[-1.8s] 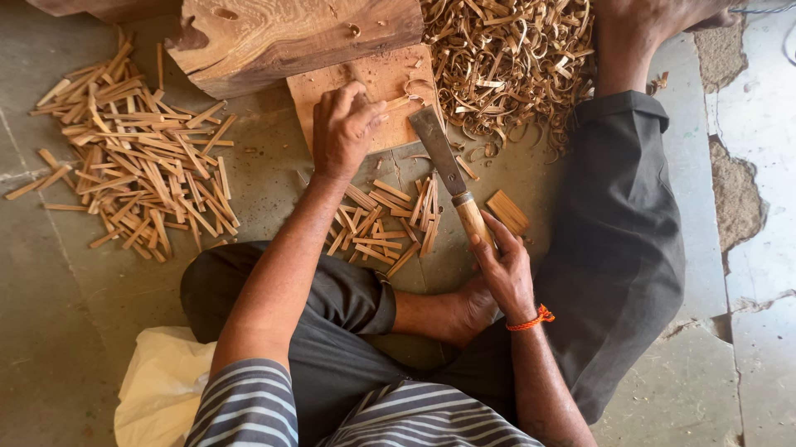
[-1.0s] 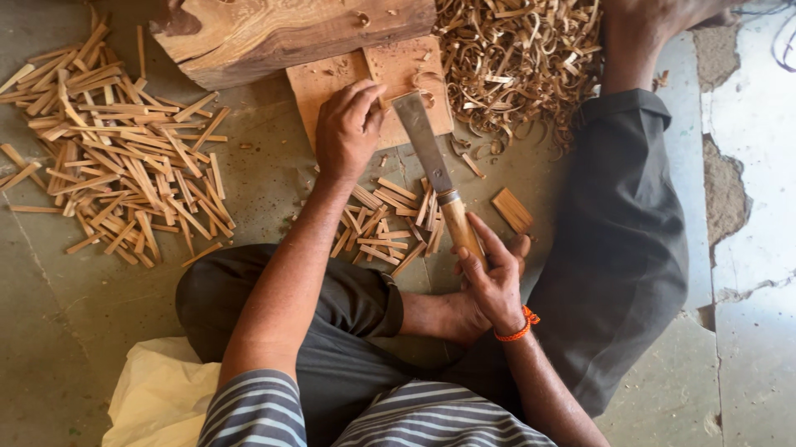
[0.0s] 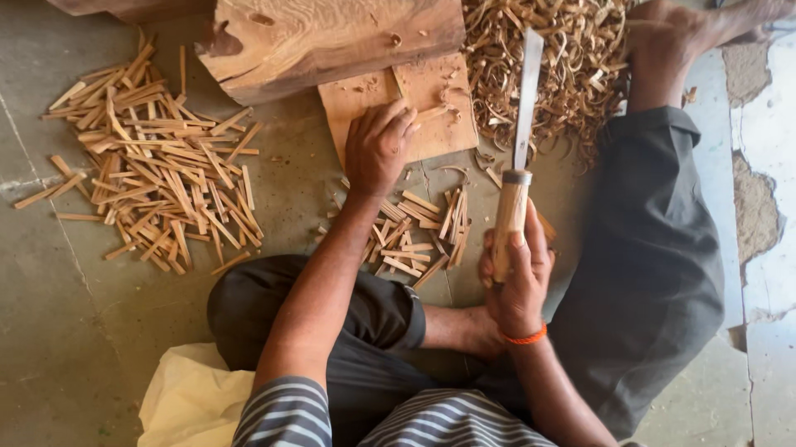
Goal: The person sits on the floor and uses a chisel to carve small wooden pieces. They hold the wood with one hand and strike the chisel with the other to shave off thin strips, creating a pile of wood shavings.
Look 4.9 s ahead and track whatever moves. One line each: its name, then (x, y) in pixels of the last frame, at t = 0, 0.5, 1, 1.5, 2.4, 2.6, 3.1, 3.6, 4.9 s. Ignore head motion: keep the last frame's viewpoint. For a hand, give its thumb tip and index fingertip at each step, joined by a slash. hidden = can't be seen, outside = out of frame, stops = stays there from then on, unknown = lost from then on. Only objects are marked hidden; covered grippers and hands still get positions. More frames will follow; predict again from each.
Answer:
flat chisel with wooden handle: (517, 171) (484, 198) (467, 204) (446, 178) (466, 203) (463, 206) (442, 160) (474, 206) (522, 188)
thin pale wooden strip: (423, 115) (425, 111) (416, 111) (416, 112) (418, 112) (424, 110) (395, 91) (362, 70) hidden
left hand: (414, 128)/(410, 111) (412, 126)/(416, 114) (410, 123)/(413, 94) (413, 123)/(423, 121) (411, 121)/(413, 93) (414, 119)/(418, 119) (415, 119)/(411, 108) (340, 86)/(337, 73) (355, 110)/(347, 105)
right hand: (518, 237)/(524, 199) (491, 257)/(506, 224) (479, 263)/(490, 228) (458, 230)/(469, 195) (481, 261)/(489, 228) (478, 262)/(486, 228) (455, 210)/(459, 182) (484, 261)/(492, 230) (516, 237)/(528, 211)

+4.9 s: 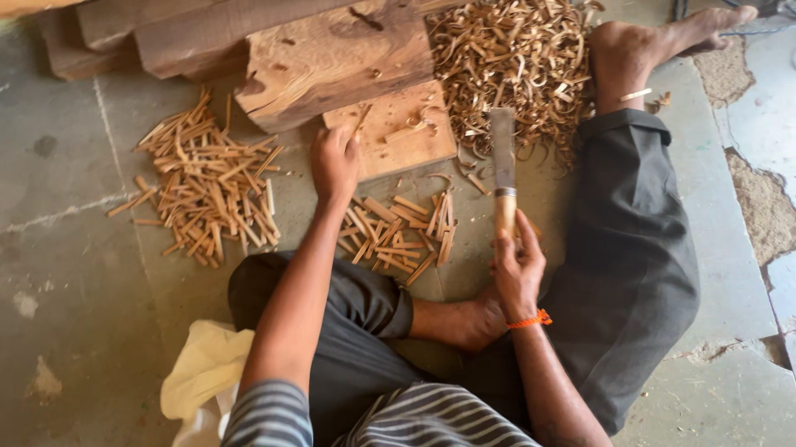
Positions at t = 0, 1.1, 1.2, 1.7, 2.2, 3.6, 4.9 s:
flat chisel with wooden handle: (505, 190) (529, 188) (536, 187) (522, 184) (451, 195) (453, 203) (455, 201)
left hand: (355, 136)/(349, 132) (442, 94)/(440, 89) (391, 108)/(385, 107) (421, 133)/(417, 129) (413, 209)/(416, 206) (394, 135)/(390, 138) (405, 134)/(401, 118)
right hand: (502, 235)/(517, 213) (525, 234)/(537, 213) (530, 234)/(543, 213) (516, 235)/(530, 211) (462, 239)/(473, 214) (458, 246)/(472, 220) (462, 247)/(474, 221)

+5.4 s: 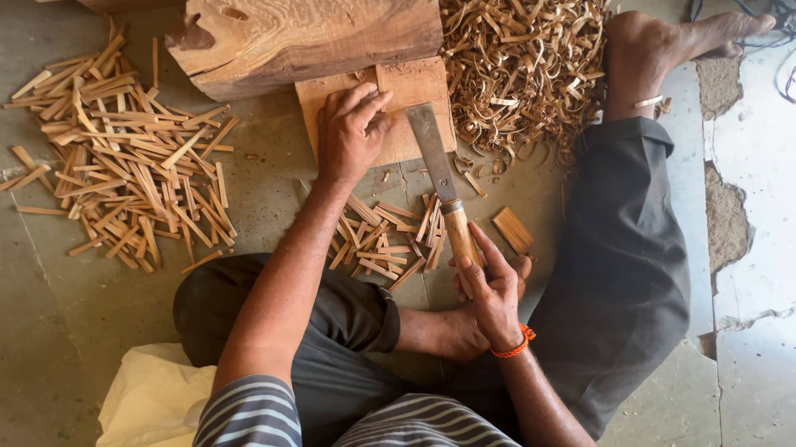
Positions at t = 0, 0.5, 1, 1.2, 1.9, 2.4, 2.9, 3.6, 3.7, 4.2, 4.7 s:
flat chisel with wooden handle: (450, 201) (440, 200) (432, 199) (413, 166) (466, 197) (449, 202) (445, 205) (418, 154) (421, 166) (449, 202) (427, 182)
thin brown wooden strip: (388, 115) (393, 108) (400, 104) stops
left hand: (392, 121)/(386, 97) (387, 115)/(386, 86) (392, 110)/(400, 107) (388, 114)/(397, 103) (388, 121)/(398, 103) (400, 117)/(396, 80) (391, 118)/(397, 103) (390, 117)/(404, 108) (392, 110)/(399, 91) (398, 115)/(392, 98) (393, 118)/(398, 114)
right hand: (464, 261)/(473, 228) (457, 260)/(464, 225) (439, 255)/(452, 220) (419, 216)/(429, 186) (474, 257)/(486, 223) (464, 259)/(472, 226) (459, 261)/(470, 225) (425, 201)/(435, 172) (436, 217)/(439, 187) (461, 260)/(470, 226) (435, 237)/(446, 203)

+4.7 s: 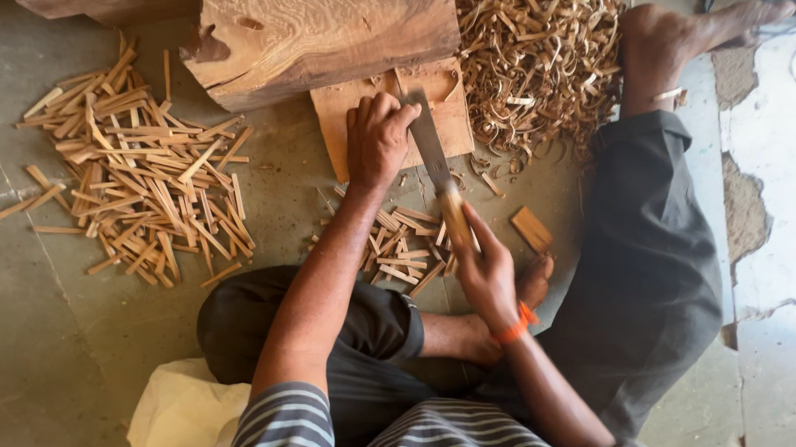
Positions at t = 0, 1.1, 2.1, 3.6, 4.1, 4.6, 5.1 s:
flat chisel with wooden handle: (445, 186) (487, 217) (481, 195) (516, 197) (509, 195) (497, 192) (482, 186)
thin brown wooden strip: (417, 107) (388, 101) (282, 175) stops
thin tan wooden strip: hidden hidden hidden (454, 216) (436, 97) stops
left hand: (406, 121)/(413, 117) (368, 112)/(359, 86) (400, 200)/(399, 197) (450, 219)/(451, 191) (435, 117)/(432, 110) (428, 99)/(426, 83) (423, 105)/(435, 81)
right hand: (456, 242)/(465, 207) (494, 267)/(499, 237) (500, 232)/(497, 212) (534, 233)/(530, 212) (527, 233)/(523, 212) (515, 248)/(518, 214) (501, 243)/(508, 210)

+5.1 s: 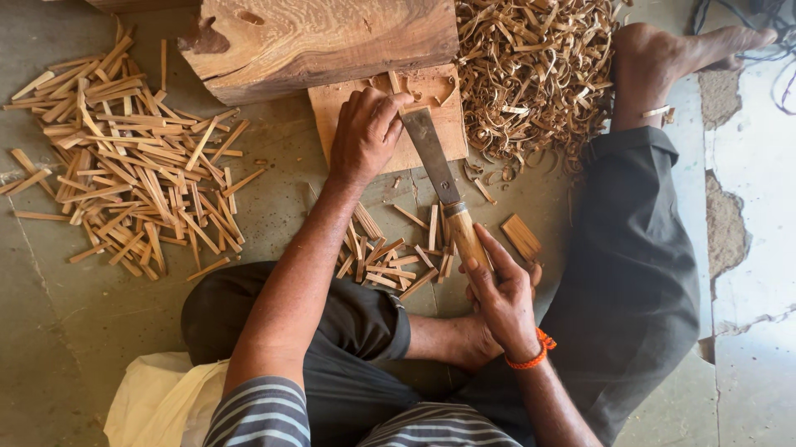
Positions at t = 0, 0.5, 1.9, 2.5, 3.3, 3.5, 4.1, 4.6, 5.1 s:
flat chisel with wooden handle: (453, 205) (452, 208) (451, 209) (452, 206) (474, 177) (510, 192) (448, 214) stops
left hand: (397, 120)/(407, 97) (395, 121)/(403, 104) (406, 124)/(409, 126) (415, 129)/(420, 125) (410, 127)/(406, 100) (406, 126)/(404, 108) (394, 121)/(393, 112) stops
right hand: (469, 264)/(478, 230) (468, 267)/(478, 232) (462, 257)/(471, 227) (461, 248)/(470, 216) (487, 244)/(481, 210) (497, 267)/(517, 221) (459, 275)/(467, 239) stops

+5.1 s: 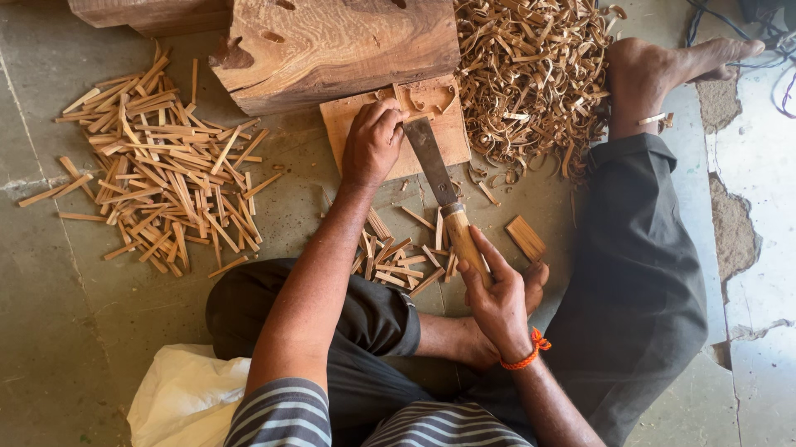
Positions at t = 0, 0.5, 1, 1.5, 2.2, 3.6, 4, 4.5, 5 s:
flat chisel with wooden handle: (451, 206) (454, 210) (448, 209) (443, 210) (450, 169) (430, 167) (468, 198) (444, 200) (503, 177)
right hand: (461, 263)/(472, 228) (464, 268)/(475, 232) (459, 267)/(470, 232) (452, 265)/(465, 231) (459, 231)/(467, 201) (443, 225)/(449, 193) (473, 258)/(485, 224) (455, 256)/(462, 224) (492, 238)/(506, 205)

